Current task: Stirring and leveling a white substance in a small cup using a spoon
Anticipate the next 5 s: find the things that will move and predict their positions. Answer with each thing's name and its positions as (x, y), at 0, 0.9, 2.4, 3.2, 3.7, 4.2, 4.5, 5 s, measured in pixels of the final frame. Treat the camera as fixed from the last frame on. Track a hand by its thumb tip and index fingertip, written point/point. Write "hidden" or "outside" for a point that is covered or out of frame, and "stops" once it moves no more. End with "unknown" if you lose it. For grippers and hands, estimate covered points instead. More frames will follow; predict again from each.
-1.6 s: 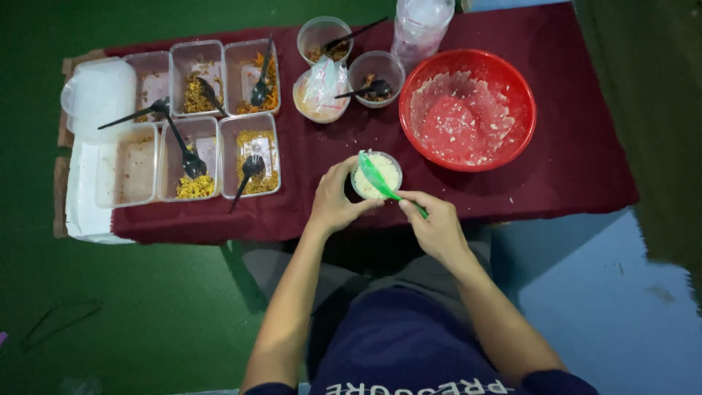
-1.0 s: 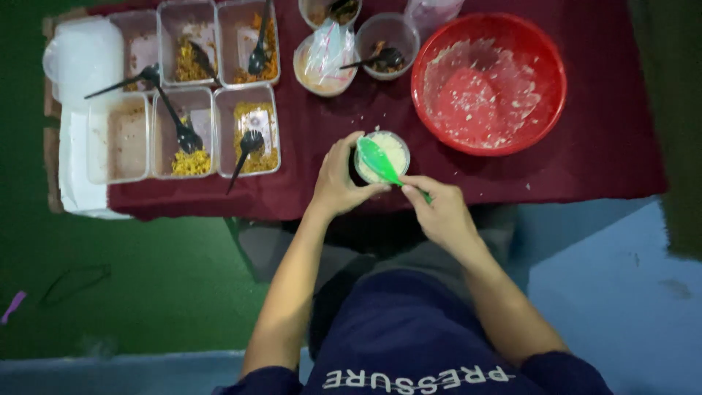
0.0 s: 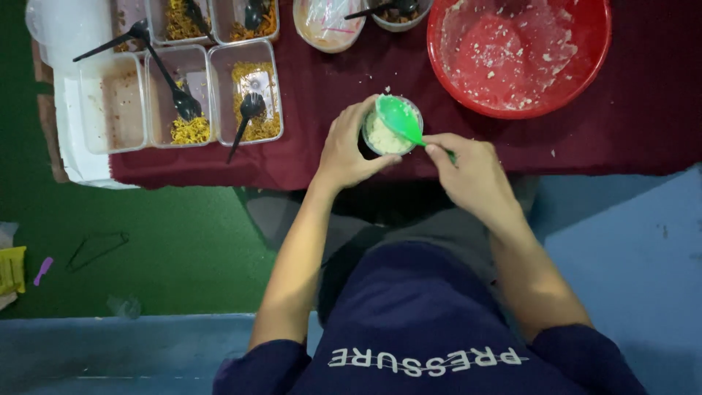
green plastic spoon: (412, 131) (404, 138) (406, 139) (394, 147) (399, 136) (407, 137) (394, 138) (392, 139)
right hand: (436, 146)/(423, 139) (429, 153)/(414, 149) (429, 154)/(417, 149) (416, 160)/(404, 153) (421, 152)/(411, 149) (429, 153)/(418, 150) (416, 153)/(405, 147) (416, 154)/(405, 148)

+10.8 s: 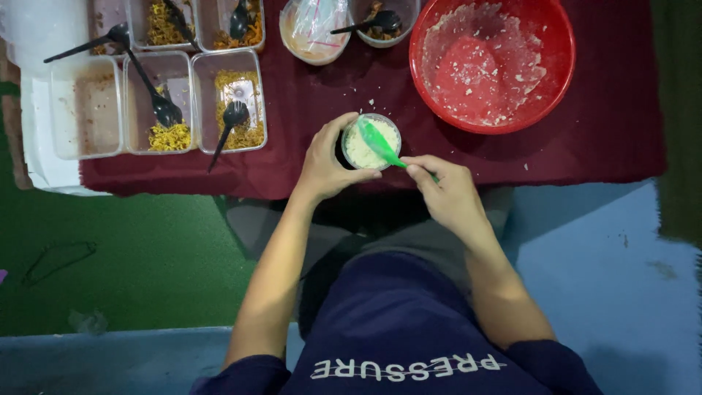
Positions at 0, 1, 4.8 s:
left hand: (379, 179)/(354, 115) (333, 134)/(346, 115) unknown

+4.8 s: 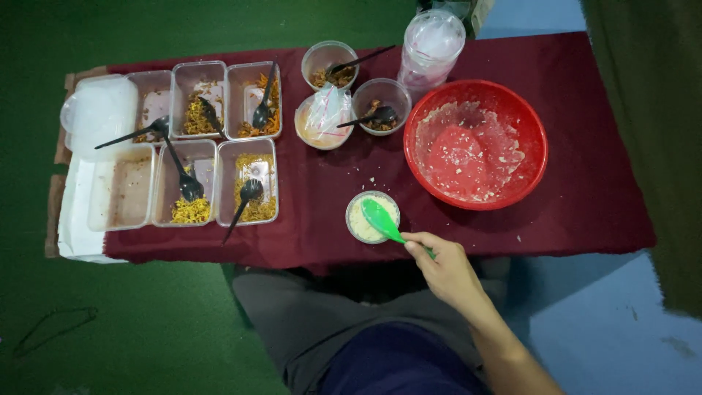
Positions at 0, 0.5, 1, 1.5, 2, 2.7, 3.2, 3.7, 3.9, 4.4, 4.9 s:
green plastic spoon: (391, 227) (389, 230) (388, 230) (389, 233) (379, 239) (373, 245) (380, 235) (388, 231) (387, 230) (376, 240) (387, 226)
right hand: (411, 244)/(399, 236) (405, 245)/(398, 237) (405, 247)/(399, 237) (404, 248)/(401, 235) (397, 250)/(387, 245) (393, 257)/(383, 246) (401, 248)/(395, 240) (408, 245)/(401, 234) (404, 249)/(400, 235) (397, 253)/(388, 245) (406, 237)/(398, 233)

